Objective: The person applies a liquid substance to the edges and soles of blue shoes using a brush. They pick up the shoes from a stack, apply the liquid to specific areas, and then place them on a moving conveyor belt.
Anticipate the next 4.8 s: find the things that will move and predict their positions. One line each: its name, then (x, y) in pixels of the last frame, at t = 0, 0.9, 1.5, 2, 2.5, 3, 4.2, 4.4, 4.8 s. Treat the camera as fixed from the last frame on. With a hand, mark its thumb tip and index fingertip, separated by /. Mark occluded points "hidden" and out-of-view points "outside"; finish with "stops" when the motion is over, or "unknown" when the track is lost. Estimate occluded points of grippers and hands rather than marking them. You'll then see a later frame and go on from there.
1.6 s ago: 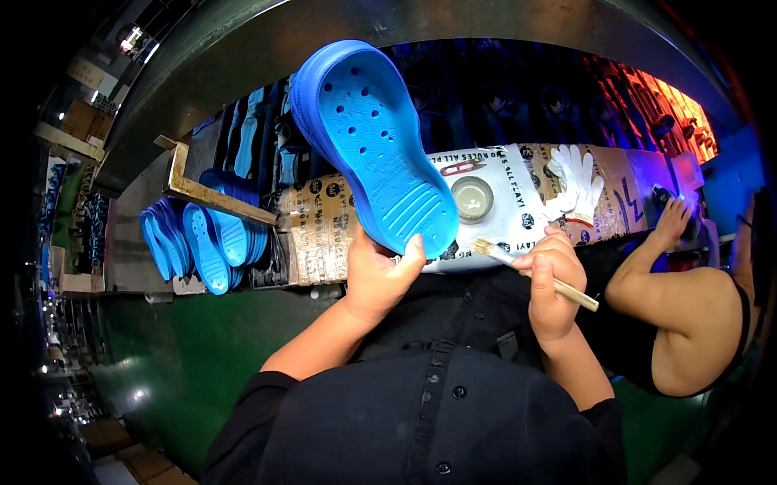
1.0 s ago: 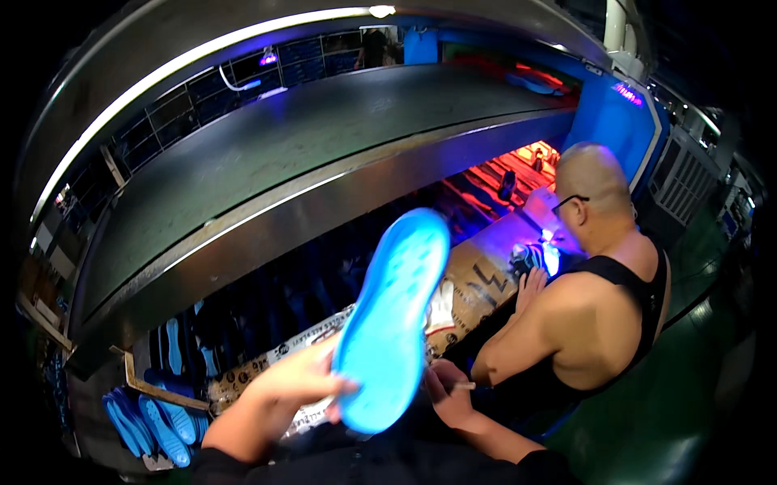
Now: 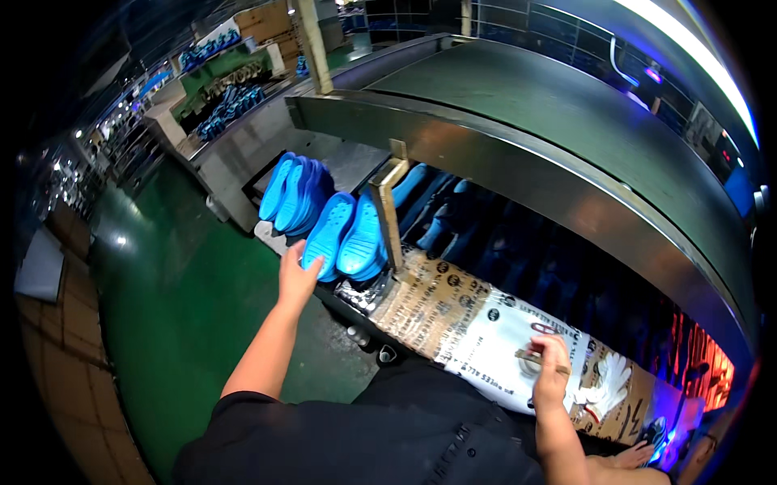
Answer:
wooden-handled brush: (543, 363) (381, 270) (411, 325) (466, 335) (569, 377) (568, 386) (568, 378) (575, 386) (546, 402)
blue shoe sole: (362, 233) (366, 231) (380, 305) (451, 309) (452, 304) (452, 304) (471, 307) (498, 283) (518, 290)
blue shoe sole: (328, 235) (343, 215) (340, 311) (410, 298) (423, 275) (435, 284) stops
stack of blue soles: (329, 240) (343, 221) (340, 314) (408, 301) (419, 279) (438, 288) stops
stack of blue soles: (367, 239) (365, 235) (378, 306) (448, 311) (463, 314) stops
left hand: (321, 258)/(301, 241) (342, 227)/(339, 220) (350, 341)/(331, 327) (404, 323)/(396, 292) (417, 325)/(410, 301) (410, 321)/(407, 303) (459, 342)/(461, 327) (492, 342)/(490, 313) (506, 351)/(507, 322)
right hand: (547, 345)/(533, 343) (365, 269)/(394, 263) (401, 330)/(410, 310) (449, 342)/(466, 329) (587, 361)/(570, 352) (576, 382)/(565, 380) (574, 368)/(564, 368) (590, 381)/(573, 377) (547, 393)/(541, 393)

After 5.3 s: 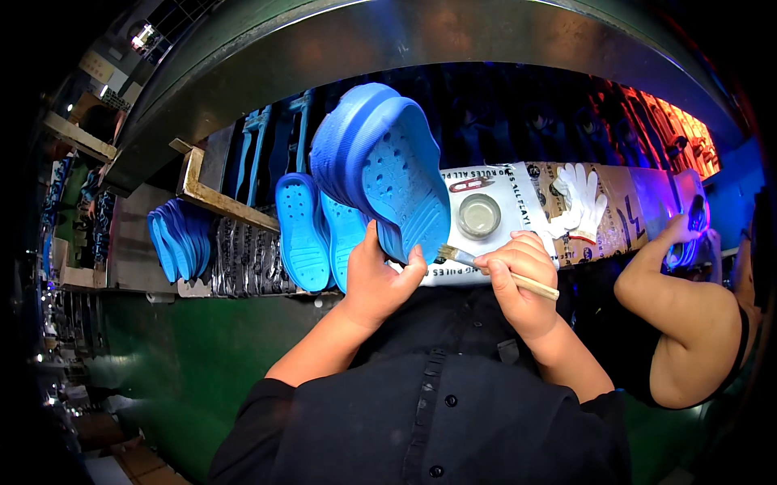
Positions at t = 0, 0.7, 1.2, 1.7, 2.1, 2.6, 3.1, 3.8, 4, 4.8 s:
wooden-handled brush: (499, 272) (495, 280) (510, 274) (531, 268) (563, 264) (595, 287) (549, 261) (546, 261) (548, 262) (528, 283)
blue shoe sole: (384, 176) (380, 185) (383, 176) (388, 165) (515, 182) hidden hidden hidden hidden hidden
blue shoe sole: (302, 232) (302, 232) (302, 232) (302, 232) (302, 232) (302, 232) (302, 232) (295, 235) (301, 226) (420, 186)
left hand: (417, 253)/(397, 219) (418, 253)/(402, 228) (418, 249)/(395, 213) (414, 247)/(390, 207) (459, 279)/(461, 208) unknown
right hand: (492, 260)/(488, 266) (488, 270)/(484, 273) (507, 261)/(498, 269) (530, 252)/(519, 260) (565, 250)/(551, 256) (599, 273)/(585, 277) (551, 249)/(534, 254) (557, 245)/(539, 254) (557, 244)/(539, 253) (524, 269)/(516, 277)

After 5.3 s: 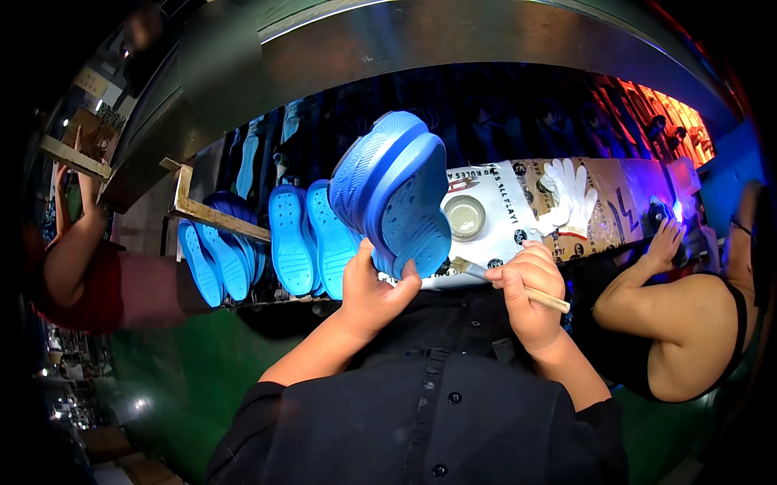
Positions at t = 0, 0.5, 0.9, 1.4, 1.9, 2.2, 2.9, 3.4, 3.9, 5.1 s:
wooden-handled brush: (510, 285) (500, 276) (496, 278) (505, 280) (499, 284) (506, 283) (549, 278) (592, 301) (569, 283) (523, 256)
blue shoe sole: (392, 196) (429, 201) (428, 200) (370, 204) (370, 201) (375, 195) (434, 178) hidden hidden hidden
blue shoe sole: (331, 239) (331, 239) (331, 239) (331, 239) (331, 239) (331, 239) (331, 239) (331, 239) (331, 239) (369, 201)
left hand: (410, 266)/(394, 234) (423, 261)/(402, 215) (424, 261)/(405, 218) (406, 261)/(394, 245) (407, 261)/(390, 241) (410, 263)/(392, 234) (412, 268)/(414, 207) unknown
right hand: (500, 272)/(495, 278) (499, 264)/(495, 273) (498, 268)/(493, 275) (507, 267)/(495, 277) (493, 273)/(485, 280) (503, 271)/(494, 278) (547, 263)/(535, 271) (599, 289)/(585, 292) (575, 270)/(559, 276) (526, 240)/(511, 246)

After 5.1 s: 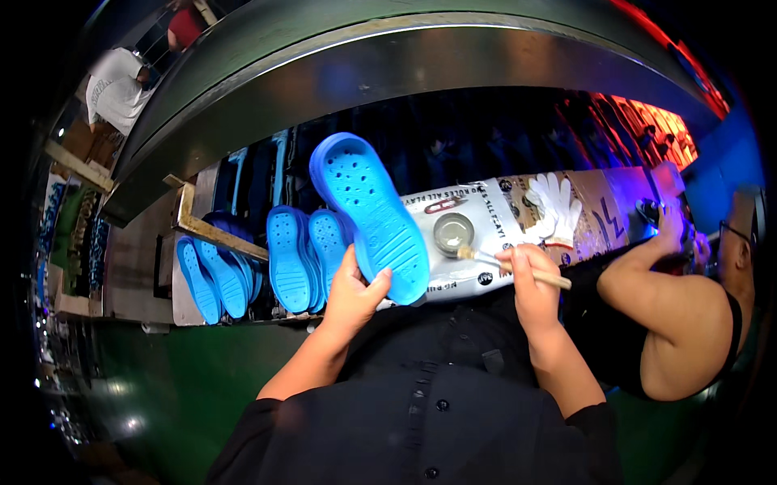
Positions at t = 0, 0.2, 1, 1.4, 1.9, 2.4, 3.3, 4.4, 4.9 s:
wooden-handled brush: (514, 267) (492, 238) (494, 240) (501, 268) (501, 285) (493, 286) (491, 292) (564, 294) (531, 281)
blue shoe sole: (368, 218) (374, 252) (355, 229) (364, 194) (377, 194) (371, 199) (365, 210) (700, 70) (700, 70)
left hand: (389, 270)/(376, 237) (372, 286)/(371, 265) (379, 279)/(361, 252) (403, 260)/(368, 218) (411, 269)/(377, 220) (411, 270)/(380, 229) (414, 272)/(398, 241) (682, 89)/(677, 107) (287, 275)/(265, 260)
right hand: (515, 251)/(502, 258) (487, 231)/(485, 234) (488, 228)/(482, 236) (507, 253)/(489, 264) (500, 270)/(489, 280) (487, 274)/(479, 282) (488, 277)/(479, 289) (570, 280)/(554, 286) (534, 266)/(517, 276)

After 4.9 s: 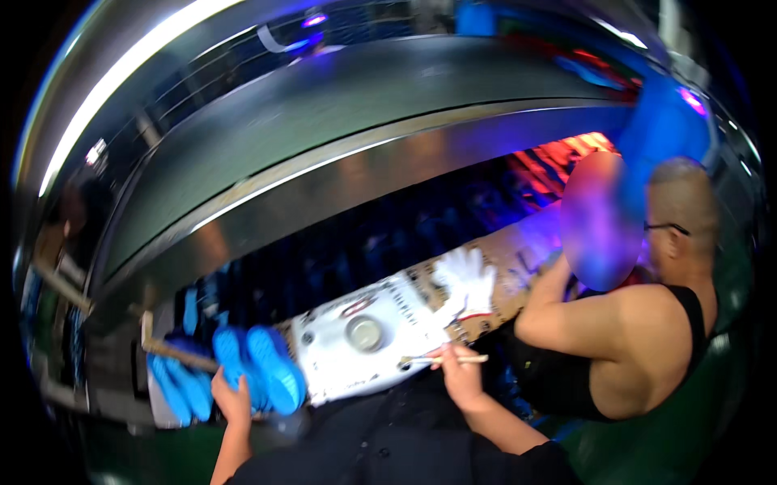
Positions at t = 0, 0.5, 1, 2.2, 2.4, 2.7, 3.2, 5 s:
wooden-handled brush: (444, 360) (438, 357) (384, 380) (380, 389) (381, 384) (386, 385) (381, 384) (439, 375)
blue shoe sole: (233, 364) (226, 365) (267, 324) (276, 325) (275, 324) (272, 320) (287, 322) (315, 346)
left hand: (240, 380)/(220, 368) (233, 381)/(240, 376) (307, 363)/(293, 344) (321, 367)/(300, 347) (320, 367)/(299, 346) (319, 366)/(297, 346) (325, 369)/(299, 343) (307, 381)/(322, 357)
right hand: (444, 346)/(431, 358) (443, 341)/(430, 356) (381, 367)/(377, 376) (369, 382)/(369, 384) (373, 376)/(372, 379) (376, 375)/(373, 381) (374, 372)/(374, 378) (442, 358)/(428, 370)

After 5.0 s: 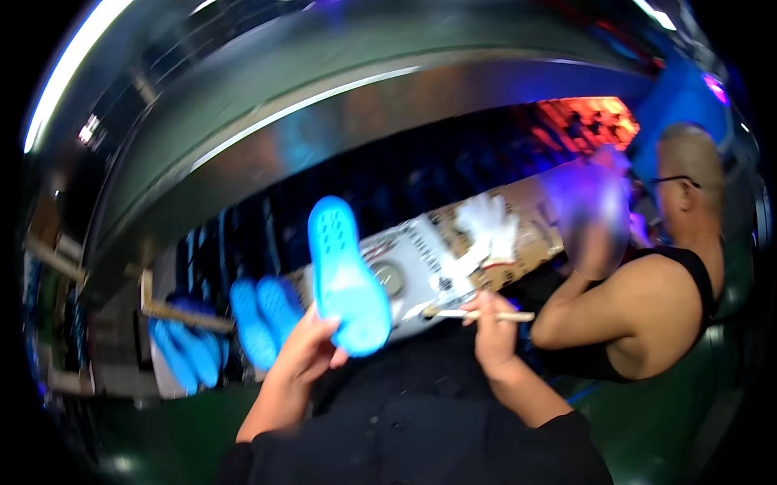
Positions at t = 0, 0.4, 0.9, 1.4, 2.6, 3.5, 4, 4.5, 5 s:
wooden-handled brush: (478, 314) (523, 311) (505, 303) (479, 283) (449, 267) (417, 313) (418, 316) (420, 314) (414, 310)
blue shoe sole: (347, 276) (608, 109) (647, 33) hidden hidden hidden hidden hidden hidden
blue shoe sole: (278, 309) (278, 309) (278, 309) (278, 309) (285, 253) (292, 251) (296, 250) (292, 252) (291, 244)
left hand: (335, 320)/(350, 292) (602, 110)/(582, 105) (417, 231)/(414, 224) (293, 324)/(278, 308) (329, 297)/(314, 277) unknown
right hand: (484, 295)/(466, 308) (528, 295)/(509, 306) (513, 287)/(495, 299) (484, 264)/(468, 278) (456, 247)/(439, 260) (408, 299)/(406, 308) (403, 309)/(405, 313) (409, 301)/(408, 312) (406, 295)/(405, 308)

